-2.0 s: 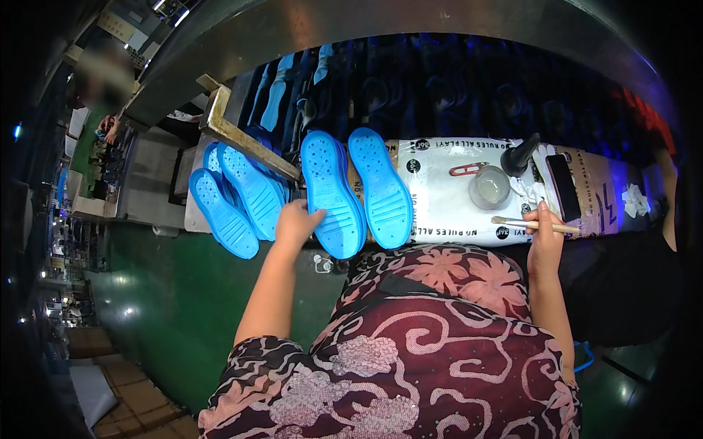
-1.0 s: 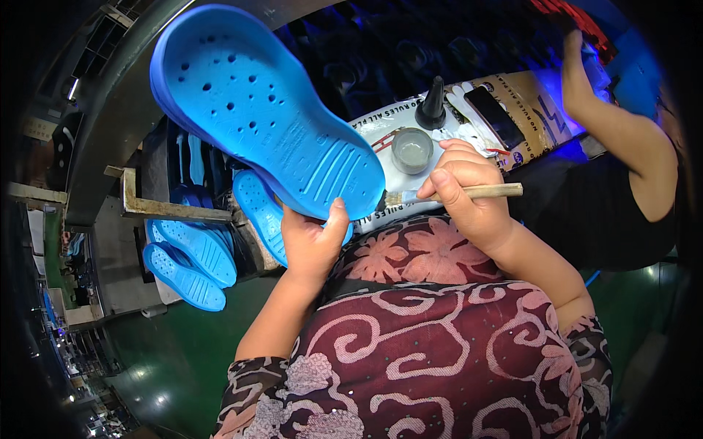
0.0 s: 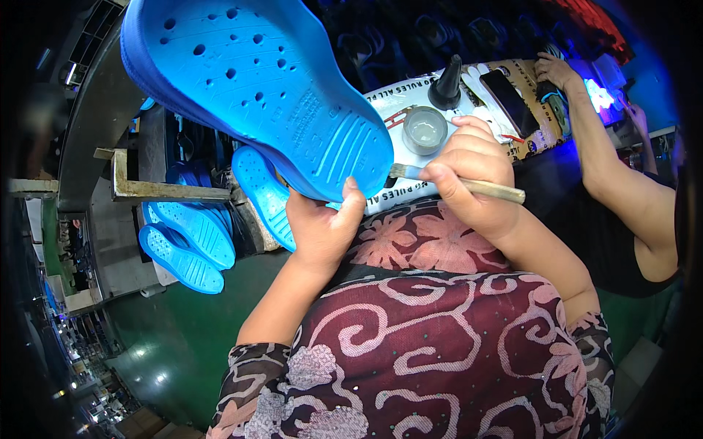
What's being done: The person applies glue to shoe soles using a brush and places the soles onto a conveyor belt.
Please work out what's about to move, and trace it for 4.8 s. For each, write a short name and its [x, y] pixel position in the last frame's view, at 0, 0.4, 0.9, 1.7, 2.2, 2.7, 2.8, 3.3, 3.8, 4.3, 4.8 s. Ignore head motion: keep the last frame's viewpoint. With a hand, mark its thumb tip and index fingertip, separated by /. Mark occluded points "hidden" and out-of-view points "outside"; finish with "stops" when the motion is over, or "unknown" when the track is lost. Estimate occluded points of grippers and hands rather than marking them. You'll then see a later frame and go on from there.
wooden-handled glue brush: [457, 182] [458, 182] [460, 176] [517, 170] [556, 169] [528, 169] [518, 168] [509, 170] [498, 169] [507, 172] [473, 181]
blue shoe sole: [269, 99] [257, 102] [255, 101] outside hidden hidden hidden hidden hidden hidden hidden
blue shoe sole: [312, 171] [312, 171] [312, 171] [312, 171] [312, 171] [312, 171] [312, 171] [312, 171] [312, 171] [301, 155] [258, 115]
left hand: [354, 181]/[333, 153] [353, 178]/[333, 152] [356, 175]/[339, 153] [311, 152]/[278, 93] unknown
right hand: [428, 169]/[440, 177] [426, 170]/[437, 176] [432, 163]/[439, 170] [500, 145]/[499, 161] [555, 146]/[541, 158] [524, 153]/[516, 164] [511, 151]/[503, 164] [507, 150]/[494, 166] [499, 144]/[482, 164] [510, 148]/[493, 168] [453, 159]/[445, 180]

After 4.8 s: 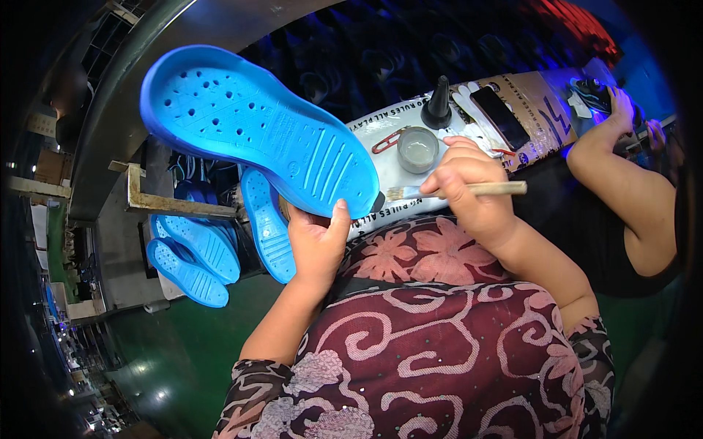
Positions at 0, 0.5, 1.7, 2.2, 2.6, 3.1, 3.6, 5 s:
wooden-handled glue brush: [456, 191] [448, 190] [441, 198] [493, 176] [529, 180] [529, 183] [481, 170] [467, 186]
blue shoe sole: [264, 137] [256, 121] [234, 154] [222, 77] outside hidden hidden hidden
blue shoe sole: [267, 225] [267, 225] [267, 225] [267, 225] [267, 225] [267, 225] [267, 215] [282, 109]
left hand: [341, 202]/[316, 178] [348, 199]/[325, 174] [358, 201]/[348, 190] [332, 181]/[310, 137] unknown
right hand: [436, 172]/[432, 192] [419, 178]/[425, 189] [416, 186]/[424, 193] [480, 155]/[475, 174] [524, 161]/[516, 174] [526, 164]/[517, 177] [471, 154]/[461, 169] [443, 171]/[446, 185]

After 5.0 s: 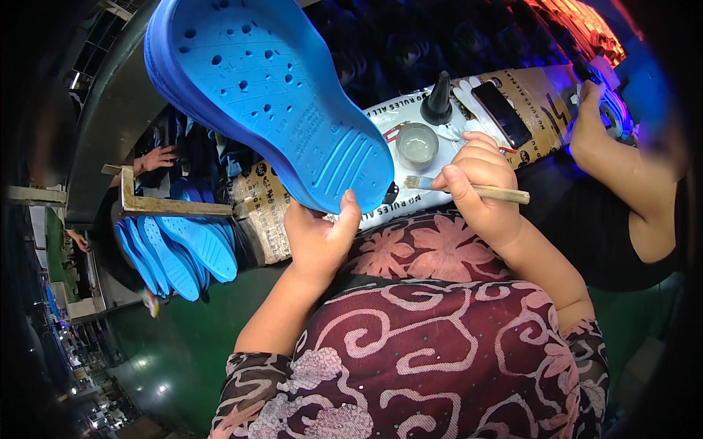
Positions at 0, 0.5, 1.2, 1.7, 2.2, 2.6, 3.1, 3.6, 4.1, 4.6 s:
wooden-handled glue brush: [467, 190] [458, 196] [449, 200] [510, 183] [538, 186] [513, 174] [349, 159] [249, 209] [235, 219] [271, 214]
blue shoe sole: [275, 110] [271, 115] [256, 117] [427, 26] hidden hidden hidden hidden hidden hidden
stack of blue shoe soles: [172, 259] [172, 259] [172, 259] [172, 259] [172, 259] [172, 259] [172, 259] [176, 256] [176, 259] [233, 295]
stack of blue shoe soles: [205, 247] [205, 247] [205, 247] [205, 247] [205, 247] [205, 247] [205, 247] [205, 247] [195, 239] [240, 252]
blue shoe sole: hidden hidden hidden hidden hidden [198, 235] [198, 235] [198, 235] [199, 235] [247, 246]
blue shoe sole: hidden hidden hidden hidden hidden [165, 259] [165, 259] [165, 259] [168, 261] [229, 298]
left hand: [351, 196]/[325, 166] [358, 195]/[341, 174] [359, 193]/[341, 174] [383, 194]/[368, 123] unknown
right hand: [443, 174]/[445, 188] [434, 187]/[439, 195] [427, 190]/[435, 195] [499, 165]/[494, 180] [530, 166]/[521, 179] [511, 153]/[498, 173] [335, 145]/[325, 148] [243, 231]/[250, 203] [226, 242]/[234, 227] [271, 243]/[274, 218]

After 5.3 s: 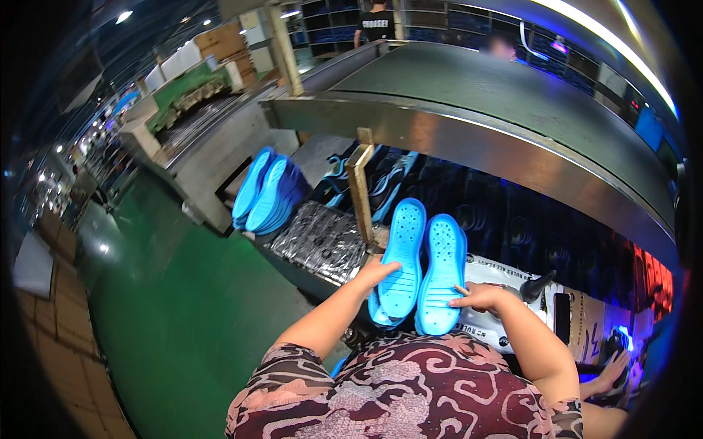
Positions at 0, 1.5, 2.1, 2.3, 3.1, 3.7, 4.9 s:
wooden-handled glue brush: [462, 291] [538, 313] [536, 311] [536, 312] [523, 320] [523, 322] [536, 331]
stack of blue shoe soles: [399, 263] [459, 261] stops
stack of blue shoe soles: [443, 275] [420, 274] stops
blue shoe sole: [442, 274] [427, 270] [415, 247] [416, 238] [440, 192] [439, 198] [402, 171]
blue shoe sole: [402, 258] [463, 260] stops
left hand: [398, 266]/[394, 262] [397, 293]/[401, 285] [420, 303]/[414, 281] [434, 299]/[427, 275] [481, 293]/[480, 273] [478, 292]/[476, 266] [488, 291]/[490, 277]
right hand: [451, 306]/[464, 290] [536, 299]/[527, 309] [532, 298]/[526, 307] [534, 300]/[529, 309] [515, 306]/[515, 314] [513, 308]/[514, 315] [528, 315]/[528, 324]

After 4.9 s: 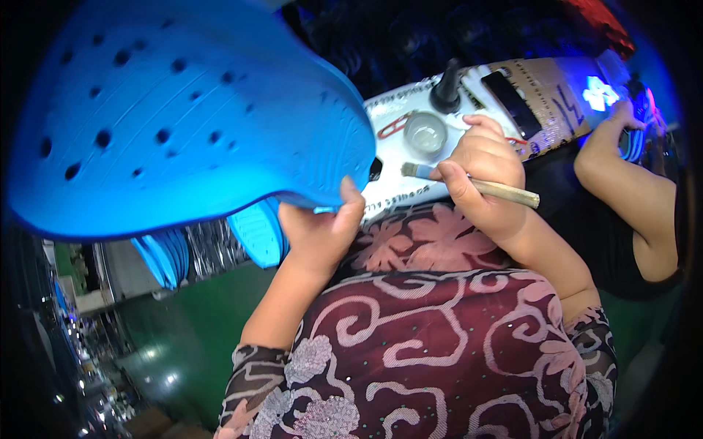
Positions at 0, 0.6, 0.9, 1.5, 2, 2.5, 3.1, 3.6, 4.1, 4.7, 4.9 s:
wooden-handled glue brush: [470, 184] [544, 173] [545, 181] [508, 167] [555, 196] [577, 187] [577, 150] [581, 164] [556, 179] [489, 148] [448, 136]
blue shoe sole: [203, 121] outside hidden hidden hidden hidden hidden hidden hidden hidden hidden
blue shoe sole: [257, 234] [257, 234] [257, 234] [243, 202] [234, 224] [98, 115] hidden hidden hidden [259, 191] [274, 196]
right hand: [437, 171]/[450, 178] [537, 153]/[526, 166] [541, 162]/[531, 172] [510, 146]/[497, 164] [566, 176]/[552, 186] [585, 175]/[561, 178] [578, 143]/[567, 143] [582, 156]/[572, 155] [560, 169]/[544, 170] [475, 131]/[465, 145] [437, 127]/[440, 135]

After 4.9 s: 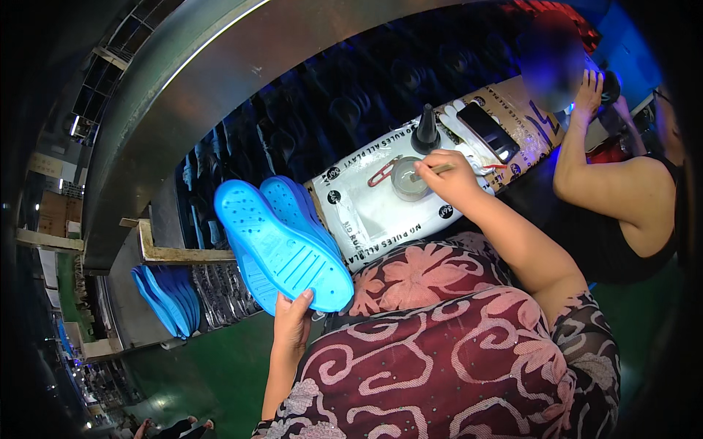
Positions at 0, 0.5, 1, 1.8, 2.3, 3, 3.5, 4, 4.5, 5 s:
wooden-handled glue brush: [433, 171] [443, 165] [406, 214] [411, 217] [398, 225] [431, 216] [536, 197] [528, 197] [480, 190] [486, 195]
blue shoe sole: [281, 246] [253, 220] [234, 173] [243, 182] [247, 182] [241, 169] [516, 85] hidden hidden hidden
blue shoe sole: [295, 214] [295, 214] [295, 214] [295, 214] [295, 214] [295, 214] [295, 214] [295, 214] [295, 214] [303, 235]
left hand: [309, 291]/[302, 269] [301, 261]/[285, 250] [318, 226]/[291, 208] [322, 230]/[298, 215] [332, 228]/[306, 213] [329, 224]/[310, 213] [497, 159]/[466, 102] outside [290, 273]/[275, 262] [292, 270]/[280, 263]
right hand: [421, 165]/[425, 171] [429, 155]/[429, 166] [379, 210]/[384, 215] [380, 216]/[391, 219] [370, 223]/[383, 224] [397, 206]/[411, 214] [509, 180]/[500, 196] [523, 179]/[512, 193] [472, 176]/[461, 192] [480, 175]/[471, 196]

